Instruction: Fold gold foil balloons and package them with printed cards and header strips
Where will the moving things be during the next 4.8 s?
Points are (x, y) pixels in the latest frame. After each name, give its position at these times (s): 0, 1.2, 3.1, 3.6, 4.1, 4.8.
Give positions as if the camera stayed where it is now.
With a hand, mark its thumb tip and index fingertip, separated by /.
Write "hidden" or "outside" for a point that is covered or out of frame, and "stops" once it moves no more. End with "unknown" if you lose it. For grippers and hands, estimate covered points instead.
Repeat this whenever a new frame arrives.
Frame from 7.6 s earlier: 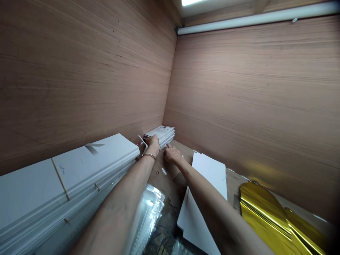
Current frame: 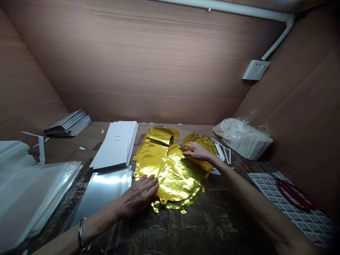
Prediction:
gold foil balloon: (173, 174) (169, 162) (162, 166) (162, 164) (164, 163) (162, 166)
left hand: (154, 193)/(159, 190) (154, 189)/(156, 187) (152, 173)/(147, 162) (151, 173)/(148, 164) (154, 168)/(151, 160) (157, 187)/(159, 183)

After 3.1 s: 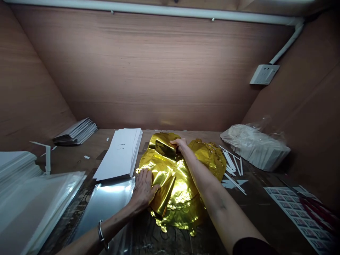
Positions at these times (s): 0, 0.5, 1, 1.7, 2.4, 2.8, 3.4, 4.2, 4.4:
gold foil balloon: (167, 177) (167, 175) (169, 173) (167, 179) (177, 111) (166, 196) (171, 197) (172, 175) (172, 174)
left hand: (156, 185)/(152, 172) (156, 185)/(153, 175) (158, 180)/(155, 170) (162, 203)/(164, 198) (170, 177)/(171, 170) (147, 156)/(147, 166) (159, 163)/(154, 160) (160, 145)/(157, 140) (163, 143)/(158, 139)
right hand: (170, 140)/(175, 141) (168, 138)/(170, 139) (175, 136)/(178, 137) (170, 191)/(166, 189) (194, 104)/(189, 110) (187, 236)/(177, 227) (194, 250)/(183, 246) unknown

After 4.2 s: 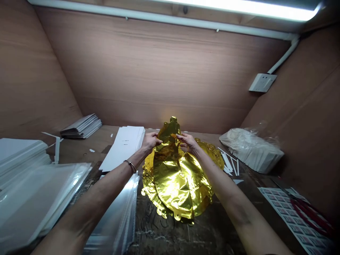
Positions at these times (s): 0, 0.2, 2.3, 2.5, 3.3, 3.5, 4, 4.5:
gold foil balloon: (173, 170) (173, 170) (170, 182) (170, 182) (172, 182) stops

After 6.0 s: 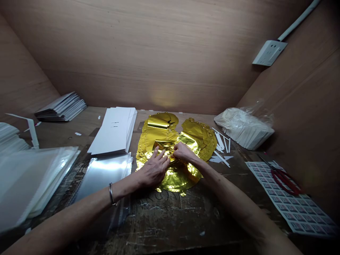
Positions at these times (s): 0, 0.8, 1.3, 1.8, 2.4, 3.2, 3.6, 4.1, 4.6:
gold foil balloon: (167, 154) (166, 155) (166, 154) (165, 155) (167, 153) (169, 149) (165, 150) (166, 152) (169, 133)
right hand: (173, 155)/(174, 155) (181, 160)/(172, 158) (181, 161)/(172, 156) (181, 160)/(172, 156) (182, 160)/(172, 155) (178, 147)/(181, 151) (170, 153)/(167, 145) (170, 157)/(165, 149) (181, 135)/(186, 123)

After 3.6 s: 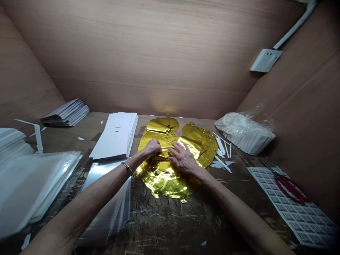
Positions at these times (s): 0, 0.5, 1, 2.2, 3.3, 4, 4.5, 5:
gold foil balloon: (166, 155) (167, 157) (170, 138) (165, 146) (164, 148) (169, 147) (182, 134) (181, 145)
white slotted card: (115, 134) (115, 134) (115, 134) (115, 134) (115, 134) (116, 133) (124, 140) (161, 150)
left hand: (160, 152)/(161, 151) (166, 156)/(168, 152) (165, 145)/(169, 142) (157, 133)/(154, 136) (154, 136)/(150, 137) (117, 158)/(119, 140) (153, 140)/(145, 148) (139, 148)/(137, 149)
right hand: (171, 158)/(168, 150) (171, 162)/(166, 154) (181, 141)/(186, 128) (171, 151)/(171, 152) (172, 151)/(173, 148) (175, 150)/(177, 147) (186, 140)/(192, 142) (185, 148)/(190, 148)

